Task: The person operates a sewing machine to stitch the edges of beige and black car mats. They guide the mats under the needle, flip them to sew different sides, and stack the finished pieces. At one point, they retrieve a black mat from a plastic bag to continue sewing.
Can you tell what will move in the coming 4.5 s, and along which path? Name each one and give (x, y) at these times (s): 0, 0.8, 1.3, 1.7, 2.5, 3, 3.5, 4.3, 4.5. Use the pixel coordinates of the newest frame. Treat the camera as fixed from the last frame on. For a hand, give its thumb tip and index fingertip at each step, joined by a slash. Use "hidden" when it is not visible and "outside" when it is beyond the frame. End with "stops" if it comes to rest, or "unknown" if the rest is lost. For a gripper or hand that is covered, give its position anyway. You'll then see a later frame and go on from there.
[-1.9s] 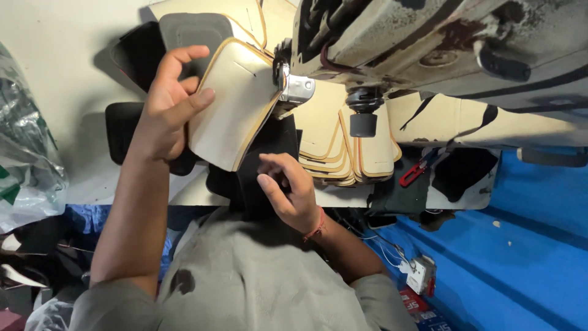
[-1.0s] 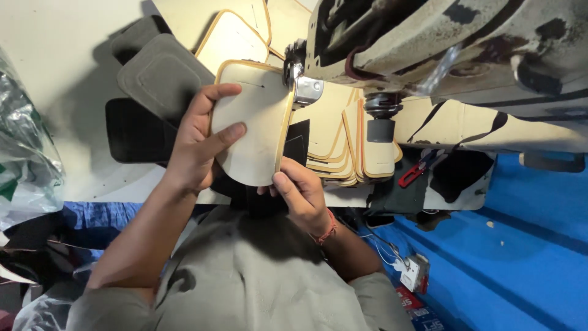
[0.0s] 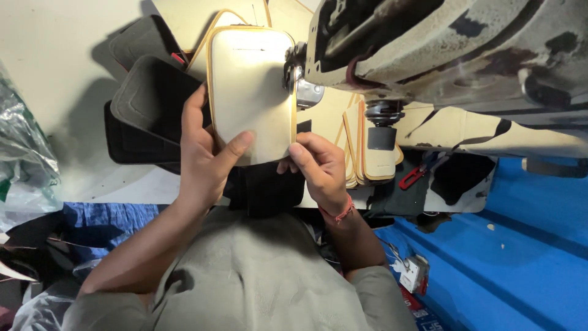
beige and black mat with tan edging: (252, 95) (246, 51) (246, 50) (249, 63) stops
black mat with stitched patch: (274, 191) (274, 191) (274, 191) (274, 191) (274, 191) (220, 228) (248, 194) (274, 191) (256, 199)
black mat piece: hidden (330, 240) (330, 240) (330, 240) (340, 188) (300, 174) (284, 142) stops
left hand: (248, 135)/(214, 84) (239, 77)/(203, 26) (239, 76)/(194, 25) (322, 242)/(343, 207) (312, 191)/(317, 184) (155, 192)/(186, 176) (186, 148)/(217, 140) (274, 180)/(283, 139) (277, 143)/(283, 126)
right hand: (294, 149)/(283, 151) (505, 153)/(546, 150) (493, 153)/(518, 151) (498, 144)/(501, 146) (408, 215)/(405, 166) (309, 174)/(321, 121) (296, 193)/(289, 159) (302, 196)/(314, 180) (277, 179)/(289, 181)

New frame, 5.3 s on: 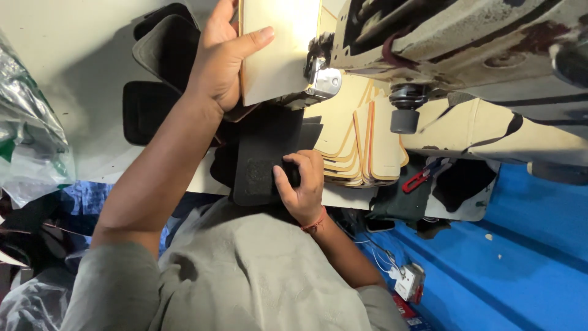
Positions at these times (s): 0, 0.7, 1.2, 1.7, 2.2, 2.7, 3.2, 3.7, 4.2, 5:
beige and black mat with tan edging: (278, 46) (273, 49) (290, 42) (290, 53) (291, 58) (275, 58) (265, 46) (268, 52) (273, 63) (285, 49)
left hand: (270, 33)/outside (252, 37)/outside (284, 68)/(288, 55) (277, 118)/(288, 113) (278, 126)/(289, 120) (254, 55)/(255, 22) (233, 29)/outside (233, 21)/outside (261, 40)/(268, 2) (290, 36)/outside
right hand: (277, 169)/(288, 158) (277, 172)/(285, 156) (275, 174)/(283, 158) (274, 171)/(283, 155) (274, 172)/(285, 157) (272, 171)/(281, 155) (271, 173)/(279, 155) (269, 173)/(276, 156) stops

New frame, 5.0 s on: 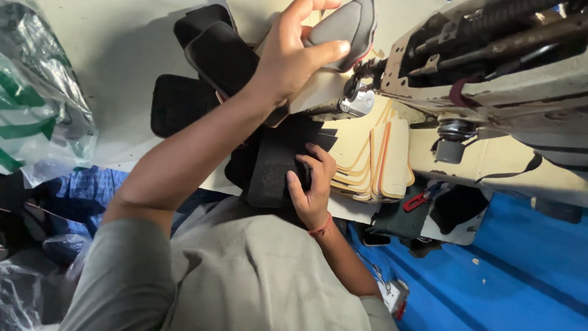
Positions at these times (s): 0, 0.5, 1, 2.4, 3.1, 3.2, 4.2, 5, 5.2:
beige and black mat with tan edging: (331, 60) (339, 47) (326, 61) (355, 61) stops
beige mat with tan edging: (396, 159) (396, 159) (396, 159) (397, 157) (416, 170) (407, 192) (296, 159) (295, 143) (294, 136)
black mat with stitched patch: (277, 165) (277, 165) (277, 165) (318, 198) (311, 168) (312, 166) hidden hidden hidden
left hand: (344, 50)/(342, 8) (333, 54)/(339, 13) (319, 15)/outside (323, 177)/(330, 174) (302, 158)/(311, 148) (303, 154)/(313, 143) (288, 144)/(296, 134) (295, 128)/(293, 113) (296, 119)/(296, 104)
right hand: (290, 173)/(299, 158) (291, 175)/(300, 160) (291, 175)/(300, 159) (380, 168)/(414, 161) (431, 191)/(435, 175) (403, 202)/(406, 189) (310, 196)/(331, 170) (323, 165)/(317, 161) (323, 158)/(317, 158)

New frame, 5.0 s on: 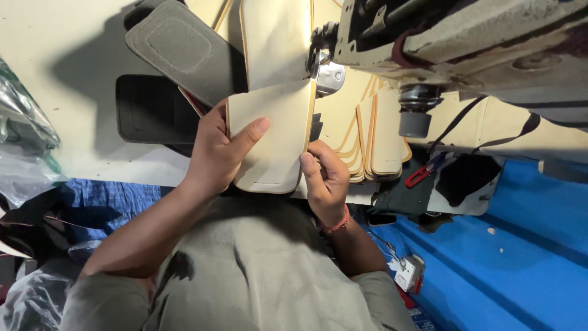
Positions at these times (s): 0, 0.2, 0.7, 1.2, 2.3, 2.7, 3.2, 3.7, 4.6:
beige mat with tan edging: (270, 138) (268, 130) (270, 117) (270, 112) (270, 115) (269, 108) (272, 87) (276, 60) (275, 29)
left hand: (264, 122)/(263, 106) (263, 113)/(263, 95) (265, 100)/(264, 81) (262, 94)/(263, 72) (263, 145)/(263, 121) (261, 146)/(260, 115) (267, 137)/(264, 102) (269, 113)/(268, 78) (271, 66)/(275, 29)
right hand: (304, 157)/(299, 153) (304, 149)/(298, 150) (522, 157)/(552, 155) (508, 147)/(551, 150) (294, 175)/(283, 169) (295, 171)/(283, 167) (301, 154)/(288, 154) (304, 135)/(292, 139) (309, 104)/(298, 107)

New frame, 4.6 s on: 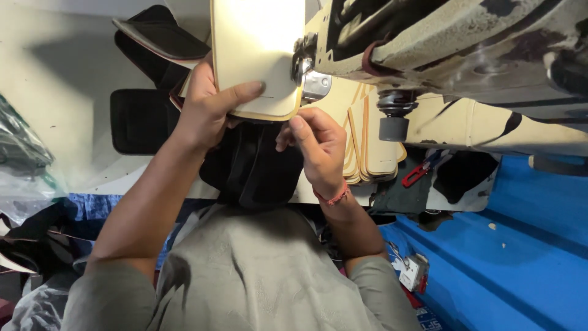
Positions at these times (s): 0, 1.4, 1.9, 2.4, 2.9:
beige mat with tan edging: (257, 53) (237, 86) (244, 88) (243, 67) (243, 66)
left hand: (256, 87)/(259, 51) (258, 113)/(262, 102) (281, 110)/(279, 99) (268, 84)/(265, 75) (263, 77)/(267, 72)
right hand: (297, 120)/(286, 122) (274, 174)/(269, 172) stops

